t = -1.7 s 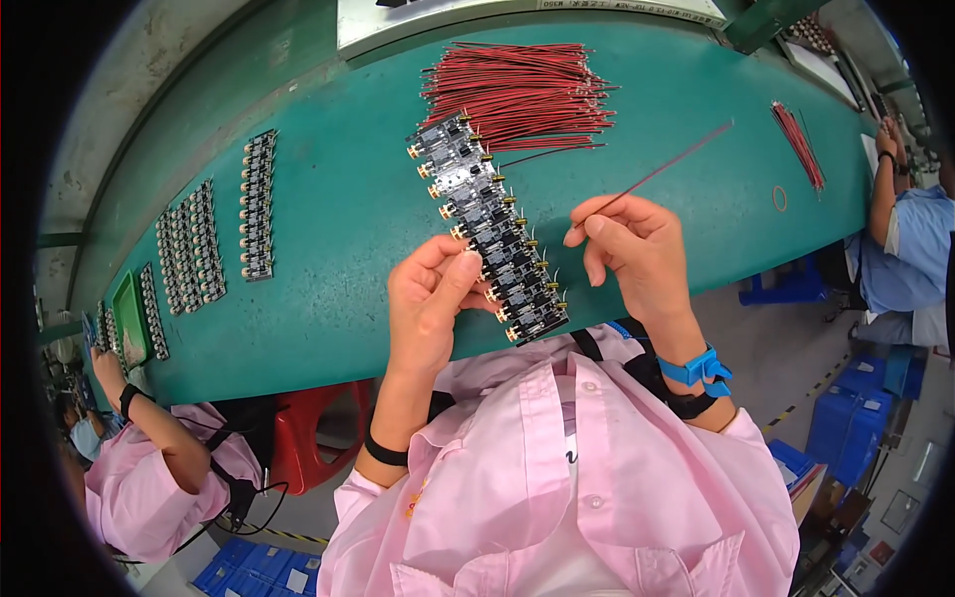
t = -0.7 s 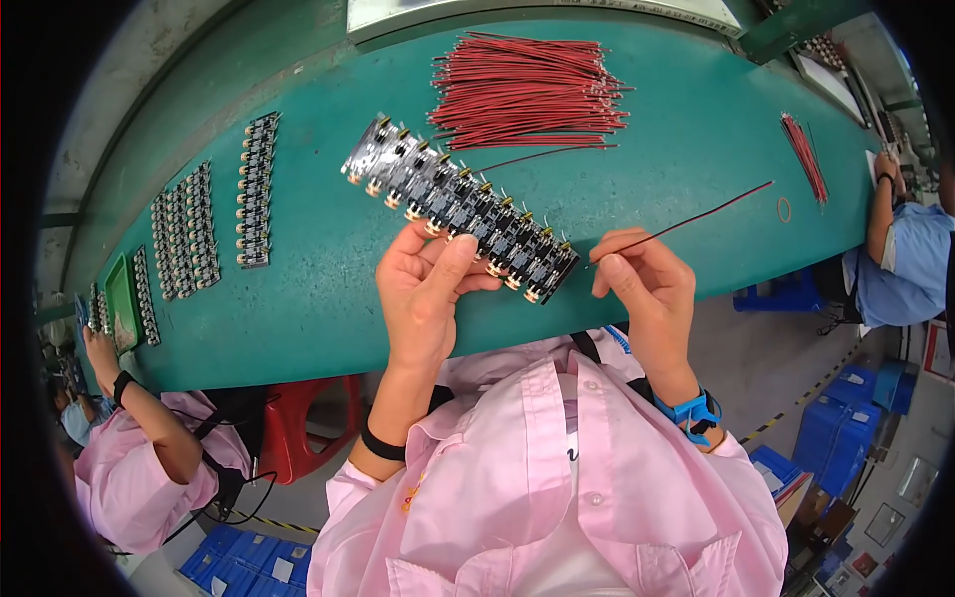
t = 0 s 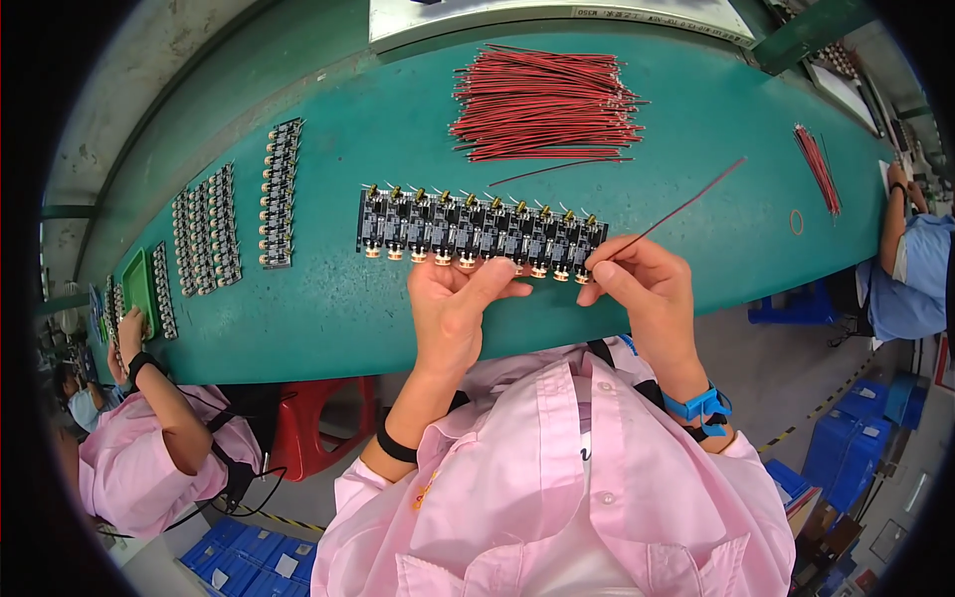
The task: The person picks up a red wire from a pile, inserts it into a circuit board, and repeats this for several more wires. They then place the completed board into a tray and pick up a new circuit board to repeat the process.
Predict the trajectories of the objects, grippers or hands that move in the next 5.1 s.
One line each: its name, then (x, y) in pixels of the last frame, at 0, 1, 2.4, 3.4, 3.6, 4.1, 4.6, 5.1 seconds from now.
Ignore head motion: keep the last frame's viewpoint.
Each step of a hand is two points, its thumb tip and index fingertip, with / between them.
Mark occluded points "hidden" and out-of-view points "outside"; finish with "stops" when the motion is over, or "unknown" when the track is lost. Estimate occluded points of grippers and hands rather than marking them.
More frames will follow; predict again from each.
black circuit board strip: (480, 234) (497, 256) (478, 257) (495, 260) (495, 260) (496, 263) stops
red wire: (670, 215) (713, 207) (705, 230) (710, 181) (709, 181) (695, 181) (698, 199) (701, 209)
left hand: (496, 252)/(501, 243) (478, 259)/(490, 304) (458, 262)/(464, 308) (492, 276)/(516, 293) (488, 269)/(512, 282) (485, 275)/(508, 279) (482, 281)/(501, 269) (483, 283)/(500, 264)
right hand: (602, 266)/(592, 265) (626, 236)/(626, 230) (659, 250)/(658, 249) (641, 236)/(646, 238) (640, 234)/(645, 235) (632, 242)/(639, 242) (629, 249)/(640, 249) (630, 248)/(639, 251)

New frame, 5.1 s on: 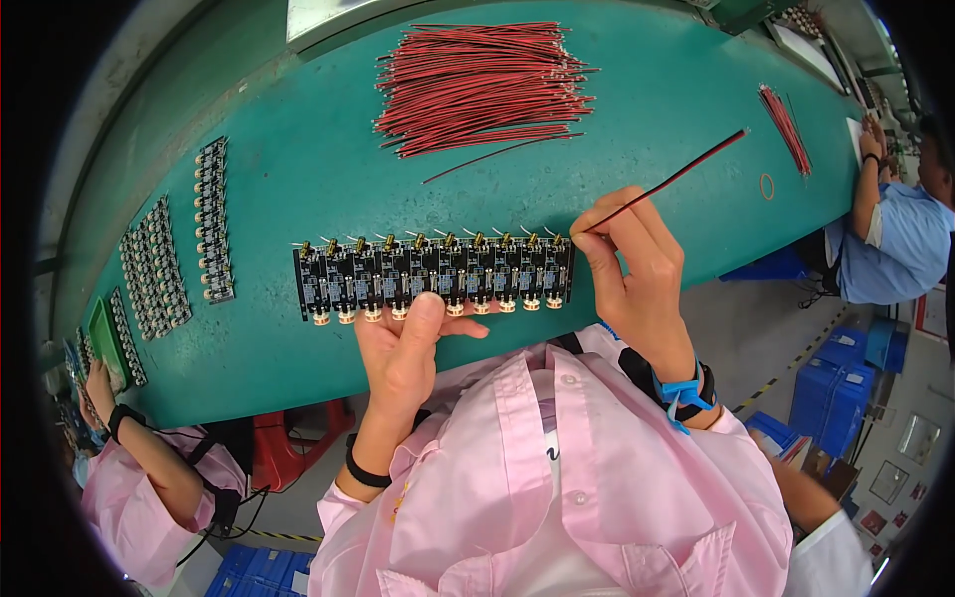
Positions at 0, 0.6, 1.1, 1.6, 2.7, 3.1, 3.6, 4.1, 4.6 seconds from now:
black circuit board strip: (434, 276) (435, 277) (435, 274) (430, 265) (409, 261) (417, 258) (414, 252) (434, 251) (444, 252)
red wire: (662, 185) (661, 206) (625, 316) (594, 314) (519, 344) (529, 338) (530, 339) (561, 339) (556, 344)
red wire: hidden hidden hidden hidden (483, 134) (481, 132) (522, 132) (660, 133) (680, 156)
left hand: (424, 294)/(441, 268) (432, 296)/(447, 271) (423, 291)/(447, 274) (413, 274)/(447, 291) (378, 266)/(397, 310) (388, 262)/(414, 302) (385, 261)/(409, 305) (413, 255)/(425, 308) (418, 257)/(430, 310)
right hand: (584, 234)/(594, 238) (579, 238)/(588, 237) (582, 246)/(584, 238) (580, 253)/(571, 235) (580, 142)/(573, 135) (577, 143)/(572, 138) (627, 168)/(622, 159) (625, 224)/(623, 222) (622, 226)/(622, 221)

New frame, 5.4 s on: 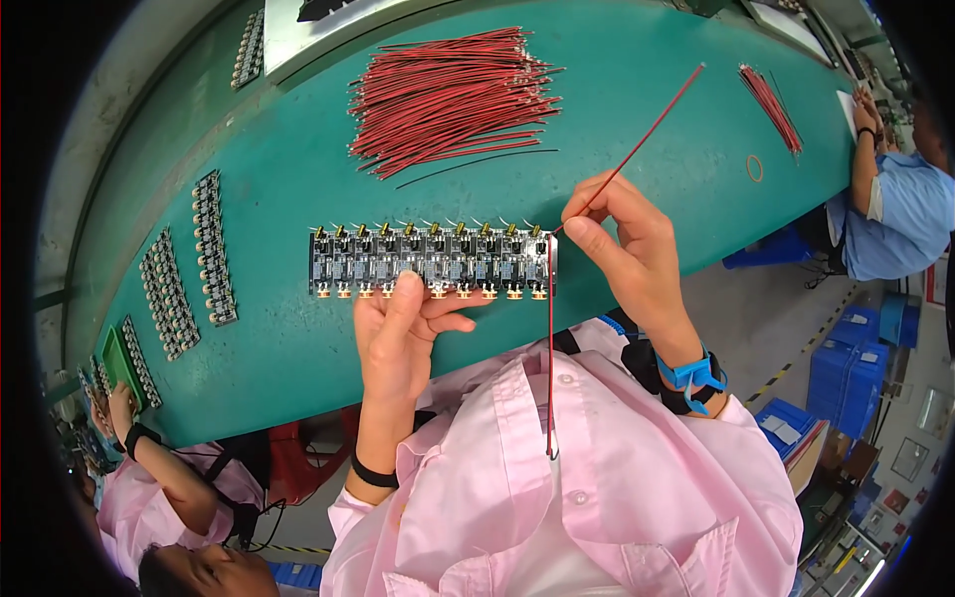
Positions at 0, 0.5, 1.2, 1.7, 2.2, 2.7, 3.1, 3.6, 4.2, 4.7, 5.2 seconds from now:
black circuit board strip: (433, 261) (439, 270) (425, 269) (423, 269) (427, 272) (425, 273) (422, 277) (433, 276) (432, 281) stops
red wire: (551, 348) (567, 355) (552, 352) (551, 350) (562, 354) (561, 354) (558, 357) (577, 355) (583, 355) stops
red wire: (634, 151) (624, 141) (678, 198) (647, 189) (625, 202) (629, 194) (633, 188) (666, 198) (653, 224) (636, 280) (617, 283)
left hand: (407, 268)/(425, 315) (420, 277)/(451, 305) (406, 274)/(427, 321) (404, 279)/(429, 316) (413, 287)/(444, 295) (410, 287)/(443, 285) (413, 293)/(444, 298) (428, 291)/(457, 288) (437, 299)/(455, 286) (434, 302)/(452, 283) (433, 299)/(458, 306)
right hand: (575, 226)/(578, 222) (562, 225)/(564, 220) (600, 211)/(591, 207) (589, 209)/(584, 200) (593, 208)/(591, 205) unknown

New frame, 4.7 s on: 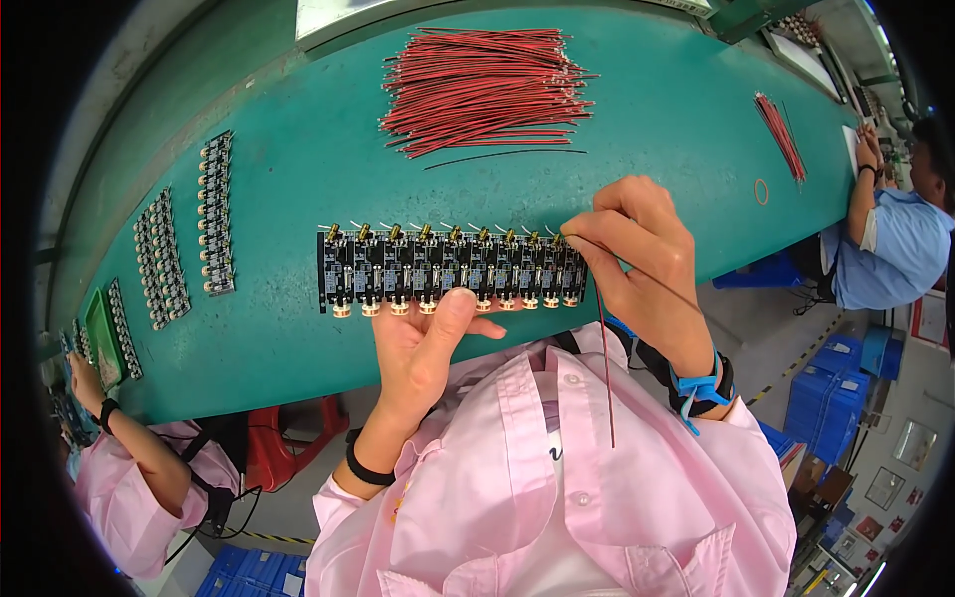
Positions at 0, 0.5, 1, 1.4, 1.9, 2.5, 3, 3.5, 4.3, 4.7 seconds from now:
black circuit board strip: (452, 270) (452, 270) (438, 256) (438, 258) (425, 269) (435, 272) (427, 270) (453, 283) (461, 283) (462, 284)
red wire: (606, 351) (610, 351) (571, 342) (561, 356) (549, 360) (569, 364) (567, 359) (592, 378) stops
red wire: (658, 282) (640, 283) (527, 338) (527, 353) (518, 356) (547, 362) (552, 358) (588, 375) (575, 385) (573, 383)
red wire: hidden hidden (507, 143) (499, 150) (611, 147) (663, 171) (653, 162) (629, 146) (616, 155) (605, 148)
left hand: (459, 285)/(475, 269) (458, 282)/(479, 293) (412, 262)/(437, 303) (410, 266)/(440, 280) (395, 279)/(424, 295) (411, 281)/(449, 308) (413, 283)/(440, 306) (461, 306)/(477, 293) (451, 300)/(484, 292) (447, 299)/(480, 287)
right hand: (587, 243)/(585, 232) (580, 250)/(579, 238) (598, 183)/(585, 166) (581, 163)/(577, 155) (615, 217)/(616, 213) (605, 221)/(612, 218) (607, 215)/(612, 218) (576, 232)/(586, 236) (558, 253)/(566, 248) (558, 254)/(565, 252)

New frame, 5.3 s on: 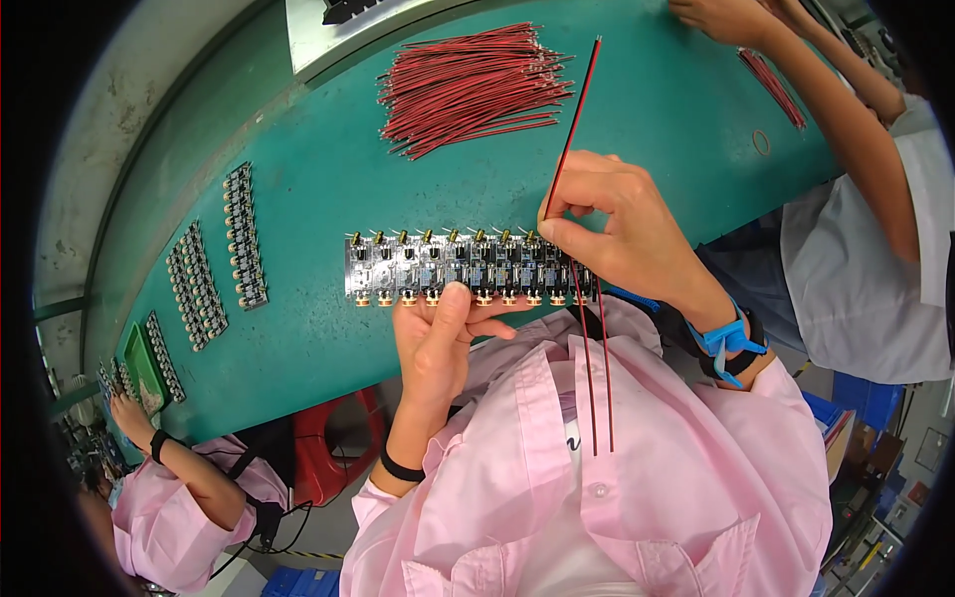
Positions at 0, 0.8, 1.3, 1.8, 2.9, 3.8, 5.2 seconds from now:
black circuit board strip: (472, 269) (470, 276) (462, 274) (432, 268) (421, 274) (414, 272) (445, 265)
red wire: (606, 351) (604, 358) (603, 352) (554, 331) (559, 334) (527, 331) (579, 335)
red wire: (588, 351) (583, 358) (598, 353) (556, 337) (557, 334) (519, 333) (577, 336)
red wire: (576, 124) (578, 146) (553, 270) (446, 292) (499, 343) (473, 338) (520, 342)
red wire: hidden hidden hidden hidden hidden (487, 147) (578, 98)
left hand: (456, 282)/(492, 273) (455, 288)/(489, 279) (443, 285)/(483, 280) (409, 276)/(437, 316) (408, 284)/(430, 324) (390, 289)/(415, 280) (429, 274)/(466, 270)
right hand: (557, 228)/(566, 225) (555, 240)/(562, 235) (558, 246)/(545, 242) (563, 168)/(543, 161) (544, 223)/(503, 216) (570, 136)/(573, 136) (543, 189)/(549, 191)

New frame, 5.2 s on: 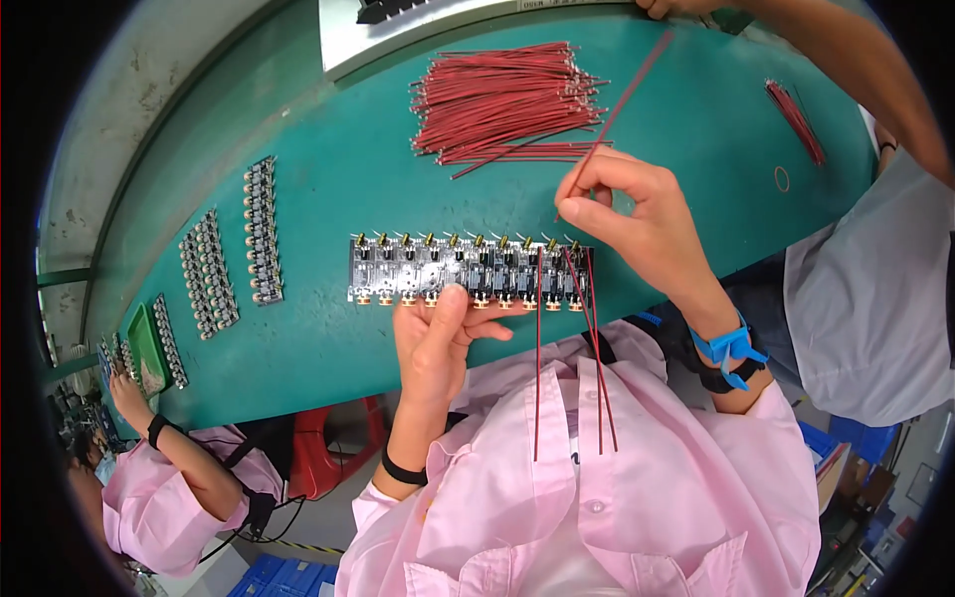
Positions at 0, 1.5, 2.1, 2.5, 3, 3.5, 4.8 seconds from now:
black circuit board strip: (470, 273) (467, 275) (465, 278) (464, 279) (465, 284) (451, 290) (492, 281)
red wire: (597, 351) (575, 358) (572, 361) (568, 364) (571, 374) (559, 378) (630, 343)
red wire: (595, 351) (574, 360) (565, 361) (559, 364) (563, 374) (552, 377) (631, 348)
red wire: (539, 354) (522, 357) (518, 359) (514, 360) (516, 368) (503, 374) (578, 353)
red wire: (612, 119) (489, 57) (460, 98) (456, 134) (450, 65) (483, 15) (602, 128)
pile of red wires: (507, 103) (502, 109) (507, 128) (511, 157) (521, 154) stops
left hand: (455, 281)/(490, 279) (454, 293)/(477, 273) (450, 296)/(470, 272) (445, 296)/(468, 275) (450, 299)/(474, 281) (431, 309)/(453, 281) (489, 294)/(514, 282)
right hand: (573, 206)/(578, 208) (524, 69)/(517, 63) (536, 117)/(531, 112) (546, 147)/(532, 135) (536, 78)/(538, 75) (557, 48)/(551, 42) (566, 226)/(568, 222)

